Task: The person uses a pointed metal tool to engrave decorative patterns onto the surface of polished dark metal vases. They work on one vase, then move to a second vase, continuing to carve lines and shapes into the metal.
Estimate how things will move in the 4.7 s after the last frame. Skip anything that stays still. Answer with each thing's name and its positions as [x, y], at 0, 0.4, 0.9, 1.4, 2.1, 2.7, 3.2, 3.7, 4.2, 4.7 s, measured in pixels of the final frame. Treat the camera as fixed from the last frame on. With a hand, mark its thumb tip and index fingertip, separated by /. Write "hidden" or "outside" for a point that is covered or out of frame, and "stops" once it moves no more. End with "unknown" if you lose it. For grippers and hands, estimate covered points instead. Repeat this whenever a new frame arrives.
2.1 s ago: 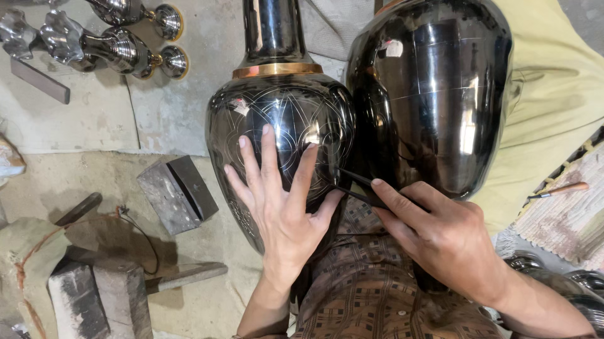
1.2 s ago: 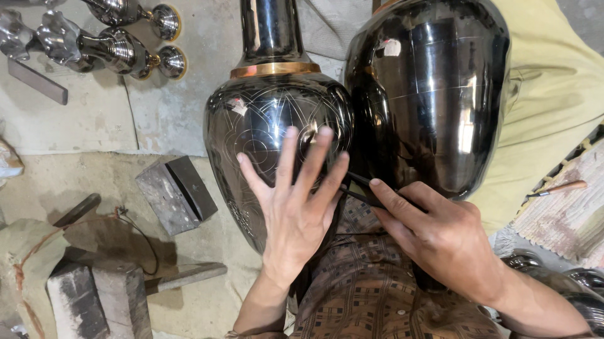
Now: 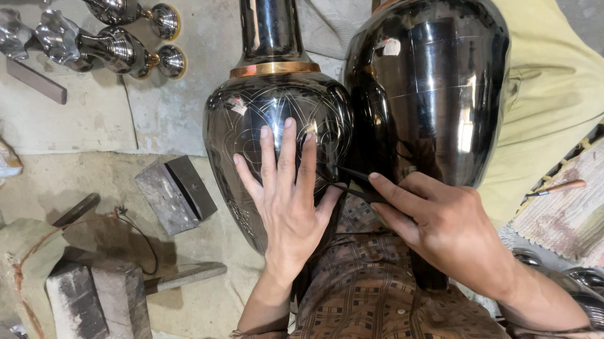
black two-pronged metal divider tool: [372, 188] [370, 187] [371, 188] [371, 189] [370, 189] [369, 186] [368, 185] [368, 185] [369, 187] [382, 178]
left hand: [335, 191]/[312, 138] [336, 189]/[316, 136] [336, 188]/[340, 165] [335, 187]/[339, 164] [336, 192]/[320, 146] [335, 192]/[321, 145] [337, 191]/[321, 144] [337, 191]/[320, 144] [334, 194]/[318, 151] [347, 202]/[344, 177]
right hand: [383, 212]/[376, 175] [379, 209]/[374, 173] [380, 212]/[373, 176] [378, 211]/[372, 176] [378, 209]/[372, 176] [378, 206]/[370, 172] [377, 204]/[369, 173] [378, 206]/[370, 173] [381, 206]/[374, 175] [384, 197]/[387, 161]

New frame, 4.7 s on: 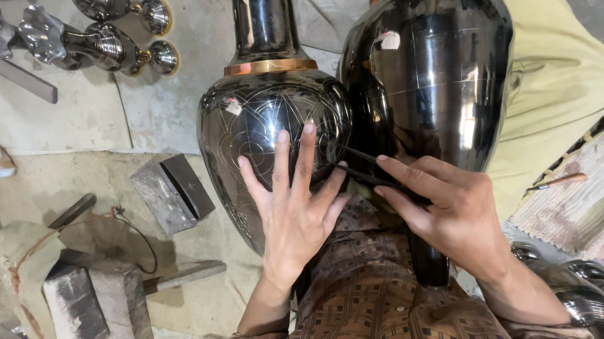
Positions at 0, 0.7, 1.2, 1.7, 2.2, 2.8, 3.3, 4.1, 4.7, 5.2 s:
black two-pronged metal divider tool: [380, 175] [378, 175] [355, 180] [350, 181] [349, 184] [350, 184] [367, 181] [360, 161] stops
left hand: [345, 200]/[342, 175] [347, 195]/[343, 174] [298, 205]/[303, 200] [296, 206]/[301, 194] [297, 207]/[303, 194] [296, 206]/[304, 195] [297, 202]/[299, 180] [310, 193]/[281, 144] stops
right hand: [382, 194]/[385, 158] [381, 195]/[384, 162] [402, 217]/[364, 178] [384, 216]/[352, 180] [375, 216]/[345, 185] [373, 228]/[345, 183] [383, 204]/[375, 188] [386, 165]/[353, 158] stops

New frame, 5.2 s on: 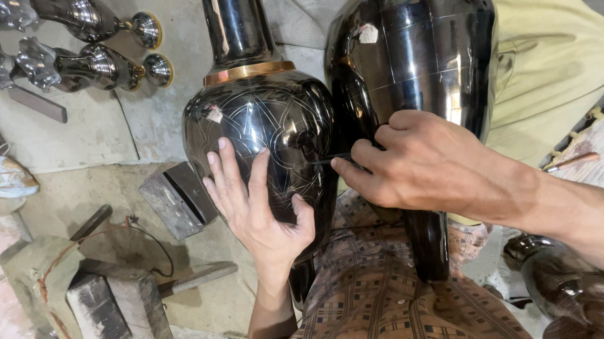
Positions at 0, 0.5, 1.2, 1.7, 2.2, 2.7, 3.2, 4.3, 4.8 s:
engraved dark metal vase: [263, 153] [263, 160] [285, 160] [289, 159] [293, 157] [254, 139] [175, 99] outside outside
black two-pronged metal divider tool: [343, 158] [345, 170] [402, 68] outside outside outside outside outside [566, 52]
left hand: [296, 196]/[263, 148] [298, 199]/[255, 151] [248, 242]/[245, 213] [303, 238]/[304, 223] [285, 240]/[279, 218] [242, 283]/[186, 283] [120, 231]/outside outside outside
right hand: [373, 159]/[338, 156] [378, 180]/[360, 169] [388, 104]/[388, 61] [183, 6]/outside outside outside outside outside [534, 61]/[528, 59]

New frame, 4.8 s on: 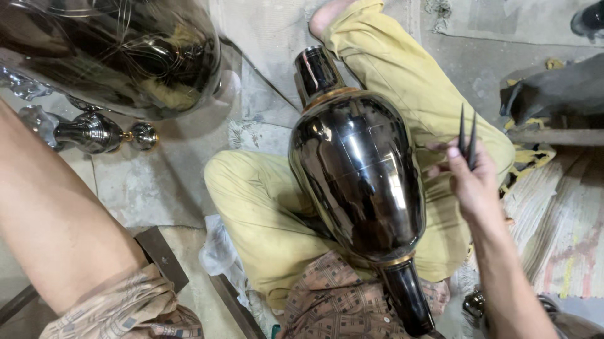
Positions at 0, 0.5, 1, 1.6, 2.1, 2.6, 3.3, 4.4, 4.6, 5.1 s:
engraved dark metal vase: [109, 52] [161, 64] stops
plain dark metal vase with grid lines: [359, 174] [359, 174] [355, 169] [363, 170] [364, 155] [361, 153] [360, 156] [357, 152] stops
black two-pronged metal divider tool: [467, 143] [439, 166] [425, 173] [422, 190] [433, 187] [429, 179] [440, 181] [426, 170] [426, 170] [422, 158]
left hand: [104, 14]/outside [242, 154]/[188, 153] [320, 146]/[296, 117] [337, 150]/[301, 112] [383, 209]/[387, 180] [385, 206]/[388, 171] [383, 209]/[390, 167] [383, 204]/[386, 169] [383, 203]/[386, 170] [382, 205]/[383, 165]
right hand: [450, 147]/[446, 146] [425, 166]/[422, 164] [414, 174]/[410, 176] [409, 192]/[405, 190] [424, 198]/[434, 170] [422, 192]/[425, 164] [435, 191]/[437, 168] [421, 186]/[419, 161] [421, 187]/[418, 162] [416, 172]/[412, 147]

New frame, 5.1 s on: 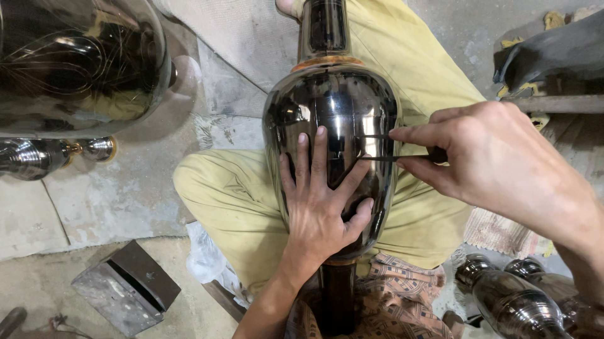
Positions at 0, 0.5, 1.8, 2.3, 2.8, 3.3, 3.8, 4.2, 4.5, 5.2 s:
left hand: [369, 201]/[367, 157] [368, 201]/[366, 156] [373, 202]/[344, 156] [372, 199]/[338, 154] [372, 199]/[332, 154] [371, 201]/[347, 140] stops
right hand: [406, 166]/[400, 136] [404, 167]/[395, 134] [366, 137]/[380, 140] [363, 153]/[370, 147] [378, 129]/[394, 139] [403, 104]/[418, 122] [405, 109]/[418, 111] [404, 108]/[419, 110] [402, 111]/[423, 115] [400, 109]/[421, 115]

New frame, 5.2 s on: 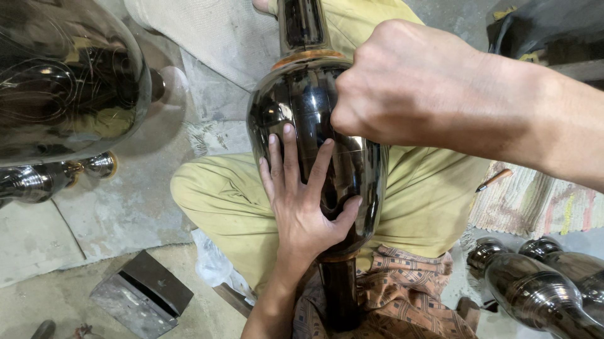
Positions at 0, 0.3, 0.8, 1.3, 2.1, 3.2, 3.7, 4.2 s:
black two-pronged metal divider tool: hidden hidden [414, 72] [405, 82] [399, 159] [392, 161] stops
left hand: [358, 197]/[330, 141] [362, 198]/[316, 139] [288, 160]/[245, 113] [248, 163]/[262, 139] [359, 201]/[351, 164] [358, 198]/[354, 159] stops
right hand: [373, 104]/[395, 109] [388, 102]/[399, 104] [400, 85]/[397, 83] [396, 89]/[391, 91] [396, 174]/[396, 139] [398, 170]/[388, 148] [393, 176]/[382, 147] [388, 174]/[384, 149]

